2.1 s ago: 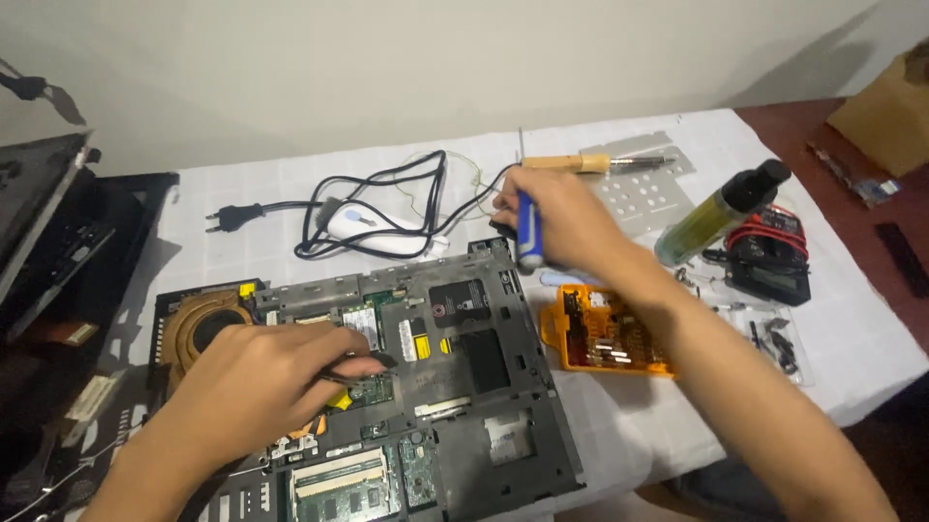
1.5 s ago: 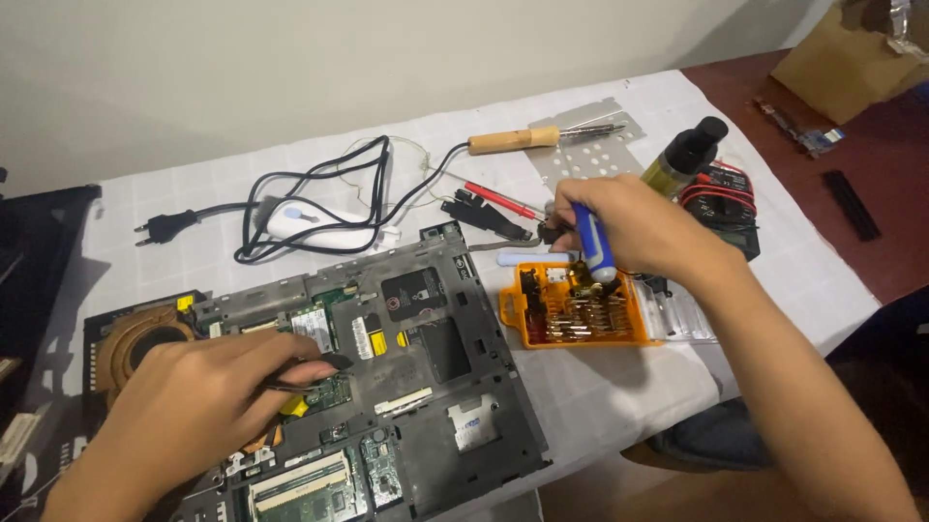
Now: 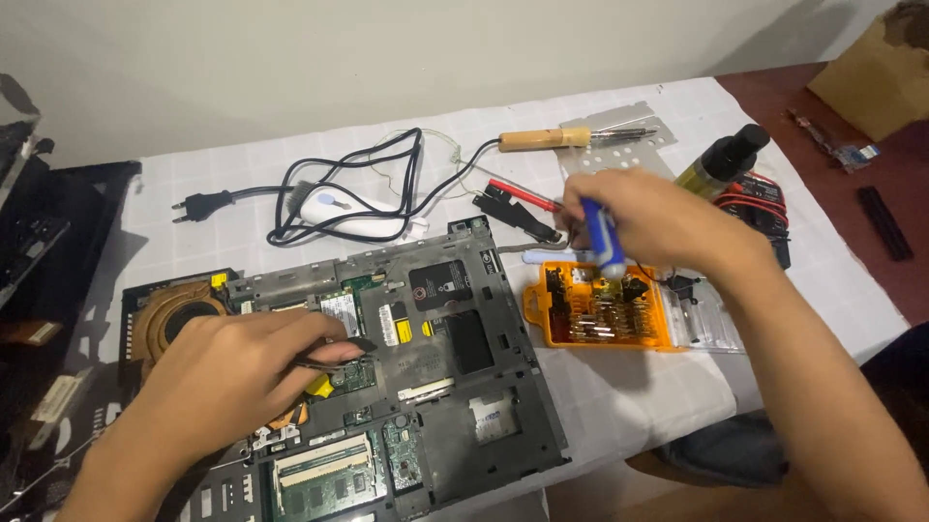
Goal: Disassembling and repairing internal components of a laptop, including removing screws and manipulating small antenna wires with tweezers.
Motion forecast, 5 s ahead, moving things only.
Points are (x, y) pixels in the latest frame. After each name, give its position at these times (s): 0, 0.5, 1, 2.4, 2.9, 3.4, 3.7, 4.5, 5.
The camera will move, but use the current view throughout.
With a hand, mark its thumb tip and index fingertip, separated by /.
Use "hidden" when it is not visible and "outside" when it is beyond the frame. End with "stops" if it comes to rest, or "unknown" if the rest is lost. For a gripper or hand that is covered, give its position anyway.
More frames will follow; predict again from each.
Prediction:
blue-handled screwdriver: (599, 232) (634, 202) (627, 260) (636, 274) (692, 206) (428, 267) (418, 253) (460, 223) (432, 249)
metal tweezers: (314, 365) (312, 366) (312, 367) (316, 366) (309, 363) (270, 341) (257, 330) (241, 303) (61, 264)
small circuit board with wires: (602, 287) (602, 287) (599, 280) (607, 275) (519, 238) (334, 285) (313, 285) (306, 303) (182, 230)
left hand: (345, 357)/(323, 355) (342, 356)/(325, 350) (337, 355)/(324, 352) (345, 358)/(317, 358) (341, 353)/(331, 341) (308, 323)/(317, 272) (312, 317)/(295, 273) (284, 291)/(304, 259) (144, 236)/(135, 202)
right hand: (583, 223)/(584, 242) (573, 219)/(619, 204) (636, 272)/(621, 260) (635, 278)/(621, 271) (553, 228)/(620, 211) (346, 274)/(392, 258) (335, 271)/(382, 253) (378, 221)/(405, 225) (356, 231)/(393, 237)

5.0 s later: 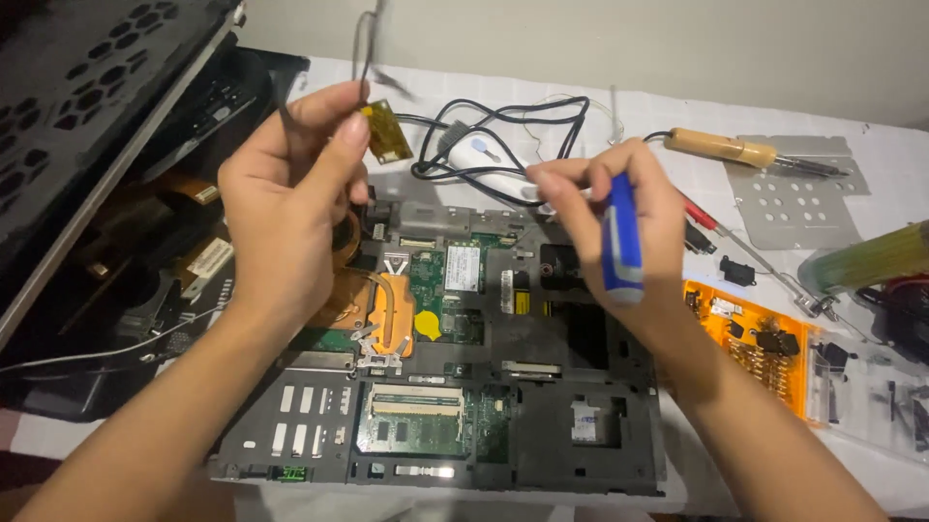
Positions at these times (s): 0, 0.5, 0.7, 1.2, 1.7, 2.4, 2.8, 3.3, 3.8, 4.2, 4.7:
blue-handled screwdriver: (621, 225) (568, 251) (556, 263) (537, 284) (532, 297) (540, 278) (522, 298) (516, 315) (519, 319) (521, 312) (522, 310)
metal tweezers: (287, 130) (414, 225) (405, 230) (364, 197) (397, 227) (410, 246) (405, 264) (404, 273) (404, 279) (412, 278) (412, 282)
small circuit board with wires: (385, 132) (458, 254) (442, 258) (412, 225) (425, 258) (432, 255) (432, 262) (429, 267) (433, 263) stops
left hand: (362, 126)/(360, 90) (451, 240)/(458, 228) (438, 243)/(435, 239) (404, 210)/(395, 211) (425, 233)/(424, 235) (444, 284)/(459, 233) (422, 292)/(442, 245) (417, 286)/(428, 267) (416, 284)/(423, 283) (414, 276)/(422, 276) (405, 280)/(426, 278)
right hand: (545, 183)/(580, 200) (499, 225)/(538, 233) (494, 238)/(527, 246) (485, 268)/(517, 278) (458, 302)/(498, 284) (471, 283)/(505, 275) (474, 285)/(502, 288) (495, 280)/(509, 315) (487, 267)/(508, 296) (493, 295)/(493, 298) (481, 292)/(469, 274)

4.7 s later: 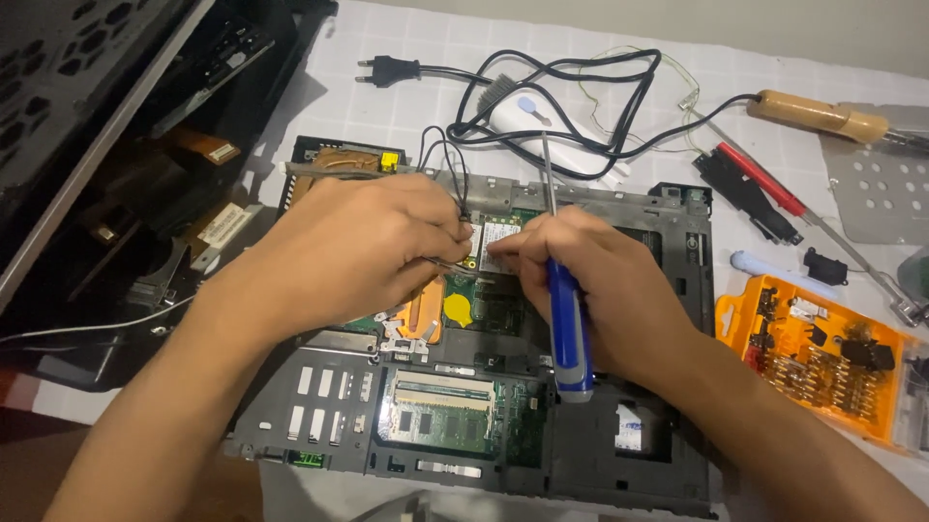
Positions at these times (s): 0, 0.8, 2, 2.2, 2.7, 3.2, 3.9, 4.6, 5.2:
blue-handled screwdriver: (563, 304) (553, 317) (552, 326) (547, 327) (547, 326) (547, 326) (594, 284) (552, 313) (550, 315)
metal tweezers: (440, 264) (436, 260) (421, 232) (408, 221) (368, 187) (442, 192) (370, 190) (315, 321) (336, 255)
small circuit board with wires: (469, 246) (465, 244) (459, 250) (457, 251) (458, 252) (459, 250) (467, 176) (375, 231) (367, 242)
left hand: (433, 261)/(456, 260) (437, 255)/(452, 261) (451, 257)/(454, 220) (431, 167)/(445, 164) (436, 191)/(443, 186) (459, 211)/(508, 134) (436, 207)/(454, 183) (313, 356)/(379, 286) (369, 265)/(358, 212)
right hand: (517, 280)/(506, 260) (523, 263)/(548, 308) (531, 305)/(535, 307) (551, 346)/(532, 310) (531, 316)/(533, 311) (545, 320)/(489, 253) (509, 255)/(552, 263) (515, 288)/(488, 269) (514, 270)/(528, 291)

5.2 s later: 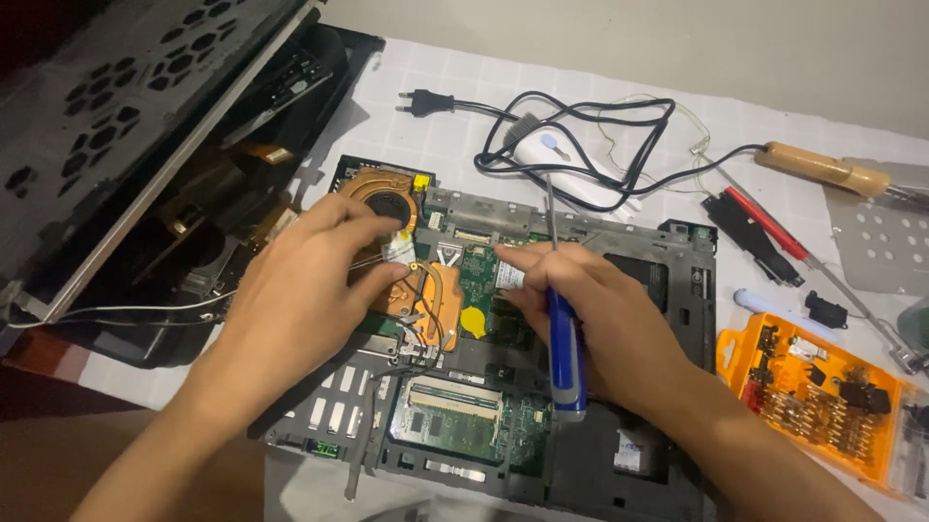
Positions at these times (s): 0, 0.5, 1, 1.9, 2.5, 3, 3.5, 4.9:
blue-handled screwdriver: (562, 331) (638, 304) (634, 298) (617, 288) (611, 293) (597, 305) (575, 331) (567, 337)
metal tweezers: (370, 261) (435, 249) (458, 264) (464, 231) (459, 225) (460, 225) (474, 229) (460, 252)
small circuit board with wires: (399, 251) (516, 271) (517, 280) (485, 260) stops
left hand: (399, 272)/(392, 224) (500, 259)/(514, 252) (500, 308)/(525, 251) (498, 237)/(490, 239) (492, 234)/(484, 233) (496, 230)/(481, 251) (495, 233)/(490, 234) (480, 286)/(491, 248)
right hand: (530, 287)/(542, 306) (538, 300)/(580, 284) (532, 301)/(587, 275) (543, 256)/(580, 262) (536, 255)/(580, 267) (533, 268)/(565, 279) (540, 307)/(545, 301) (540, 272)/(557, 315)

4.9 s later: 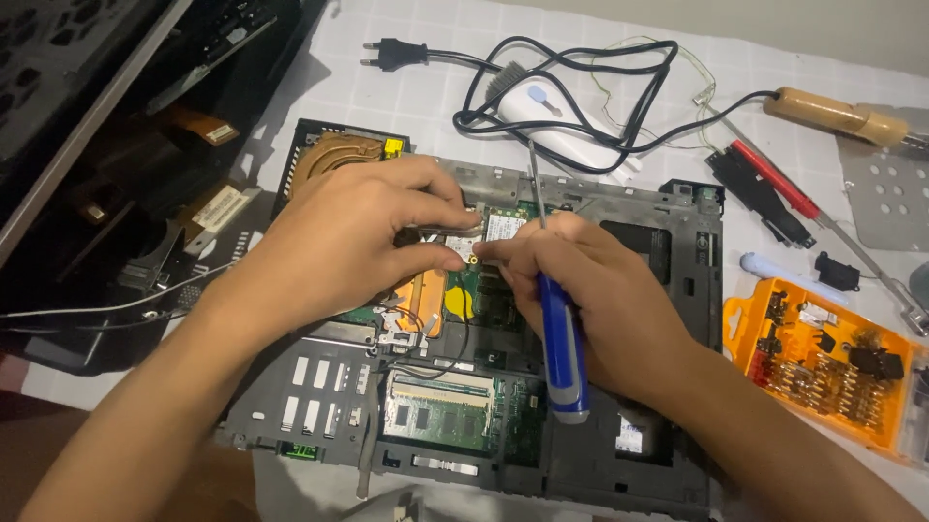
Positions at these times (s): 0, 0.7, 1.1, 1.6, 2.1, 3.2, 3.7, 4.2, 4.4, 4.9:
blue-handled screwdriver: (557, 325) (561, 319) (572, 303) stops
metal tweezers: (436, 232) (444, 241) (438, 249) (448, 252) (456, 259) (452, 257) (457, 254) (456, 262) stops
left hand: (459, 269)/(470, 226) (454, 256)/(454, 229) (452, 257)/(448, 251) (446, 260)/(450, 244) (447, 256)/(449, 245) (445, 262)/(446, 246) (457, 260)/(444, 249) (451, 260)/(457, 259) (458, 262)/(453, 262) (457, 258)/(465, 254)
right hand: (525, 252)/(546, 301) (517, 297)/(527, 299) (525, 267)/(501, 244) (519, 266)/(511, 251) (523, 268)/(520, 270) (525, 275)/(527, 275) (525, 274)/(528, 279) (528, 279)/(534, 282) stops

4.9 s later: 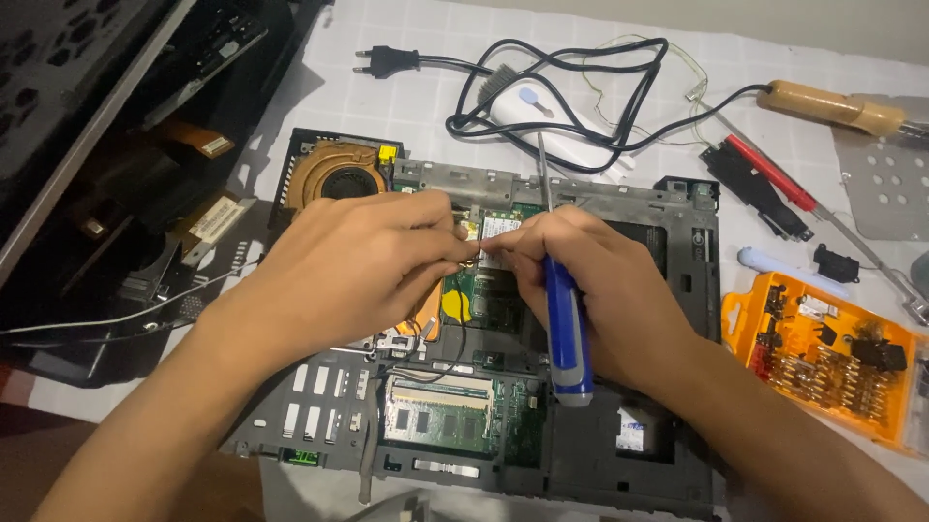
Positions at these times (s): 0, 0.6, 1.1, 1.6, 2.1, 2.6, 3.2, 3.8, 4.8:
metal tweezers: (457, 264) (454, 248) (418, 203) (424, 217) (432, 263) (443, 265) (436, 264) (447, 256) (448, 257)
left hand: (451, 262)/(459, 257) (454, 269)/(465, 238) (444, 217)/(453, 202) (432, 225)/(445, 210) (439, 261)/(456, 261) (444, 268)/(462, 260) (439, 266)/(463, 264) (443, 265)/(463, 248) (447, 268)/(461, 251)
right hand: (527, 283)/(527, 282) (525, 263)/(541, 276) (525, 273)/(540, 278) (520, 272)/(529, 276) (520, 269)/(525, 269) (515, 264)/(507, 241) (516, 267)/(518, 259) stops

